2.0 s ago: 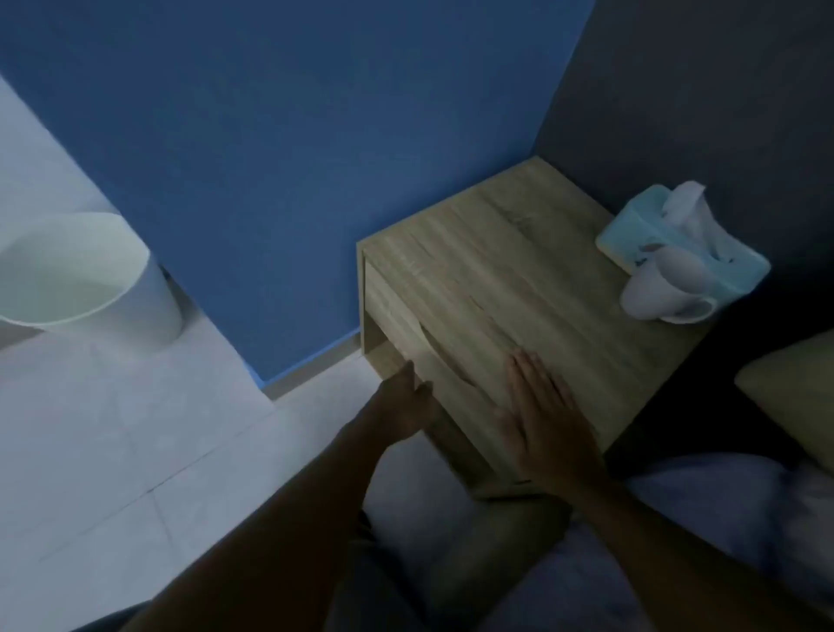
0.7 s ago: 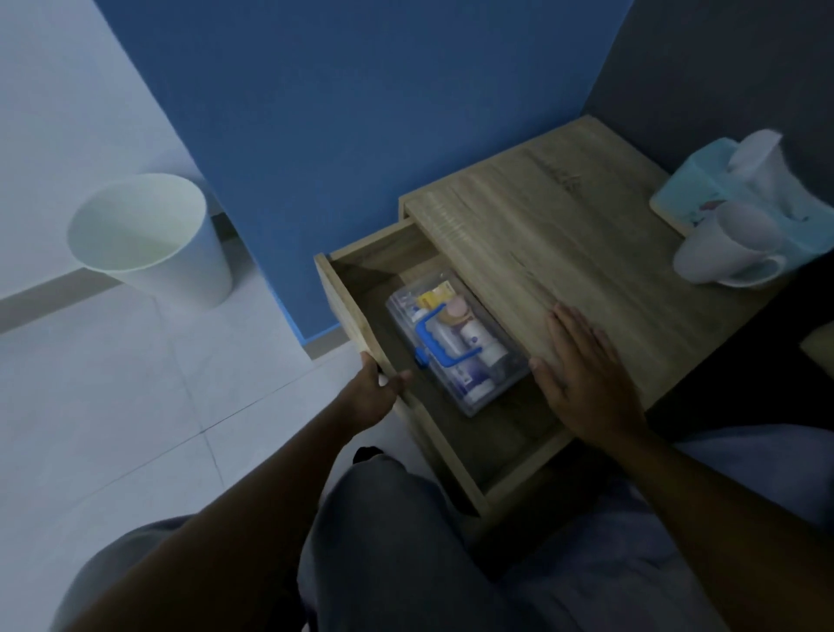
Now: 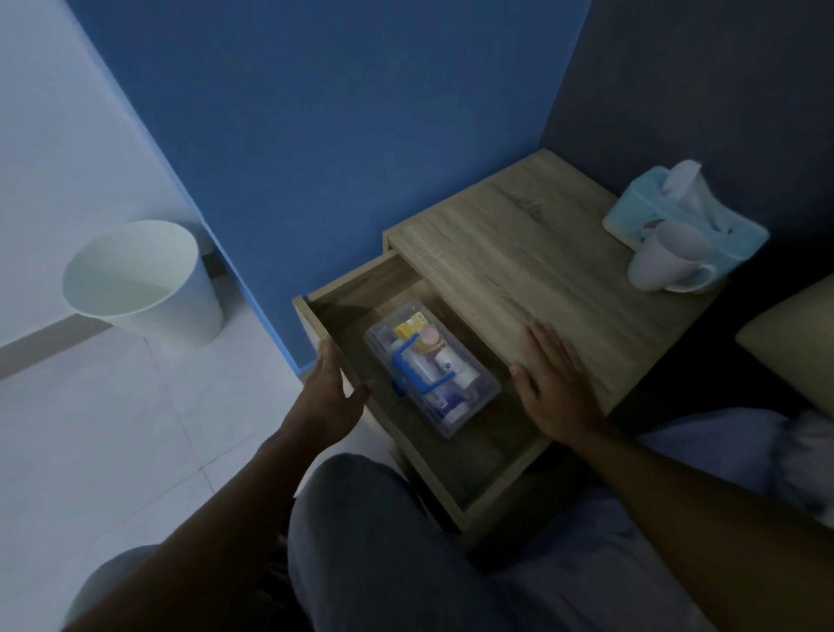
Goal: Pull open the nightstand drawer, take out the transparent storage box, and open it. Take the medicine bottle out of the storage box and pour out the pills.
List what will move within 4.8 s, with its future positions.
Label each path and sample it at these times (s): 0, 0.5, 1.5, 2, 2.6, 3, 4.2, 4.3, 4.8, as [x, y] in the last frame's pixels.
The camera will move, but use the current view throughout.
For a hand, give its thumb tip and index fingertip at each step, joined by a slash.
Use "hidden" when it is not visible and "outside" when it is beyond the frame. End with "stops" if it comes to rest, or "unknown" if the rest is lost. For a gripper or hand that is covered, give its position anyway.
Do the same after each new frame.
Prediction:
transparent storage box with blue handle: [431, 369] [436, 365] [420, 292] [477, 218] [472, 210] [470, 211] [477, 223] [477, 221] [472, 226]
round pink cap: [429, 336] [429, 336] [429, 336] [429, 336] [429, 336] [429, 336] [429, 336] [429, 336] [460, 254]
left hand: [374, 377]/[348, 326] [400, 350]/[393, 311] [347, 232]/[346, 230] [425, 185]/[426, 189] [460, 230]/[444, 232] [453, 249]/[448, 238] [420, 243]/[423, 195] stops
right hand: [519, 364]/[524, 330] [459, 396]/[496, 391] [489, 305]/[479, 305] [531, 234]/[527, 239] [496, 251]/[530, 195] [498, 266]/[529, 190] [569, 188]/[610, 122] [559, 172]/[582, 103] [456, 206]/[471, 186]

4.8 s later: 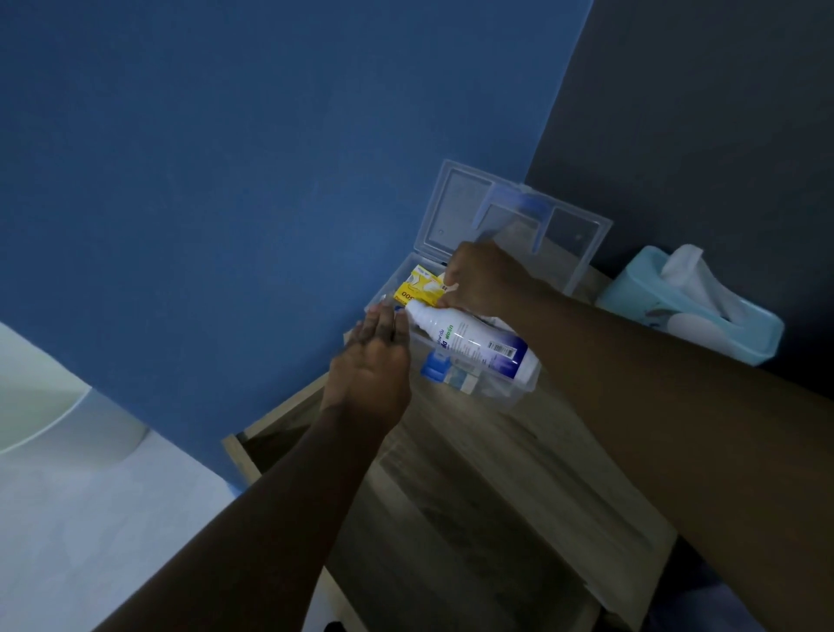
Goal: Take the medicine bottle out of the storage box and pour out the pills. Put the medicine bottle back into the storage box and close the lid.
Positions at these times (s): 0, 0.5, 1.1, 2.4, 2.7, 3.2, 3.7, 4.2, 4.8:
small clear pill container: [470, 296] [487, 291] [599, 392] [624, 425] [612, 429] [587, 447] stops
round pink cap: [468, 291] [484, 285] [615, 382] [680, 365] [711, 379] [641, 464] [632, 484] stops
white mug: [698, 334] [698, 334] [698, 334] [698, 334] [698, 334] [698, 334] [698, 334] [698, 334] [685, 354]
left hand: [396, 358]/[397, 300] [409, 345]/[406, 293] [610, 384]/[642, 401] [604, 421]/[639, 415] [606, 435]/[617, 412] [617, 458]/[595, 427] [608, 464]/[590, 426] [567, 508]/[552, 439] [545, 544]/[533, 475]
right hand: [435, 303]/[450, 277] [489, 309]/[479, 275] [638, 400]/[608, 352] [699, 404]/[657, 337] [709, 414]/[706, 355] [637, 471]/[664, 493] [632, 509]/[640, 468] [666, 490]/[653, 450] [663, 363]/[714, 309]

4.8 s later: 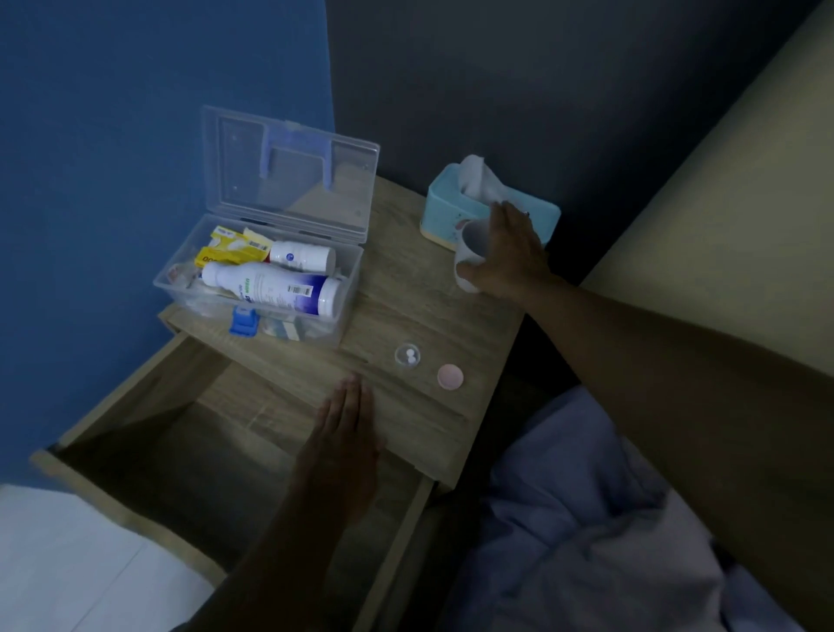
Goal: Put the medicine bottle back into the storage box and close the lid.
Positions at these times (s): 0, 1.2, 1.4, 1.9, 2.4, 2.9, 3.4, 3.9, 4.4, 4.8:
transparent storage box with blue handle: [261, 279] [261, 279] [261, 279] [261, 279] [262, 283] [243, 274] [243, 273] [244, 272] [240, 274] [236, 273]
white mug: [477, 255] [439, 307] [439, 307] [449, 306] stops
left hand: [379, 447]/[364, 395] [380, 432]/[364, 378] [376, 427]/[364, 376] [215, 369]/[174, 301] [198, 338]/[161, 268] [172, 341]/[114, 245] [187, 341]/[174, 250] [243, 339]/[190, 255] [231, 302]/[194, 255] [229, 314]/[189, 253]
right hand: [459, 268]/[493, 210] [429, 339]/[442, 260] [428, 343]/[441, 262] [354, 196]/[368, 160] [340, 147]/[349, 137] [300, 308]/[285, 269] [301, 315]/[284, 281] [306, 317]/[292, 282] [304, 318]/[290, 283] [298, 315]/[286, 278]

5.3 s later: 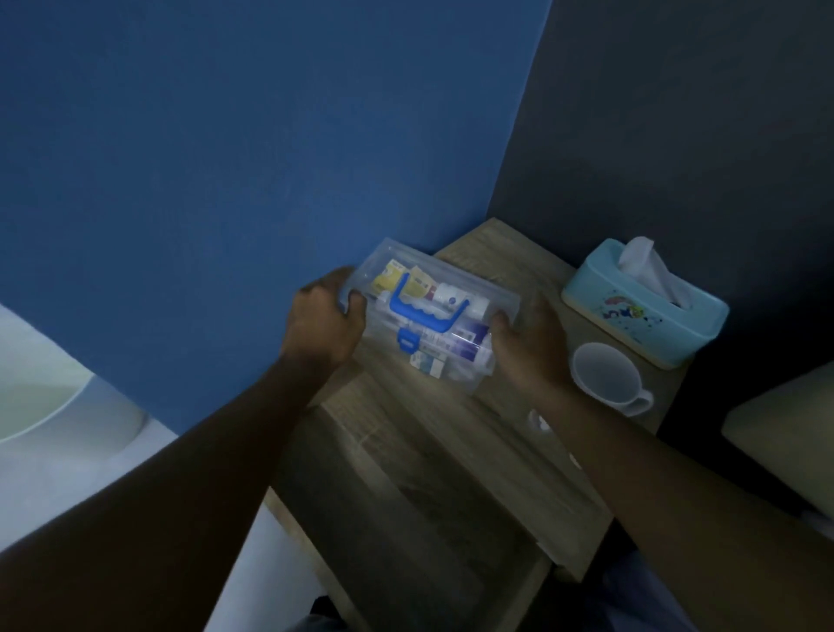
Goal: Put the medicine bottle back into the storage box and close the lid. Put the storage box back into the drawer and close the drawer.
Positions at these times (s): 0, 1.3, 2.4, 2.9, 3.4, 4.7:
wooden nightstand drawer: [384, 508] [384, 508] [384, 508] [358, 524] [378, 500] [412, 452]
transparent storage box with blue handle: [430, 313] [373, 524] [375, 534] [346, 566] [346, 566] hidden
left hand: [356, 290]/[352, 272] [295, 422]/[285, 428] [327, 473]/[314, 430] [321, 567]/[265, 493] [356, 511]/[305, 460] [389, 450]/[381, 415]
right hand: [495, 309]/[523, 295] [437, 524]/[475, 472] [442, 543]/[472, 492] [499, 532]/[492, 482] [505, 506]/[506, 463] [509, 512]/[503, 464]

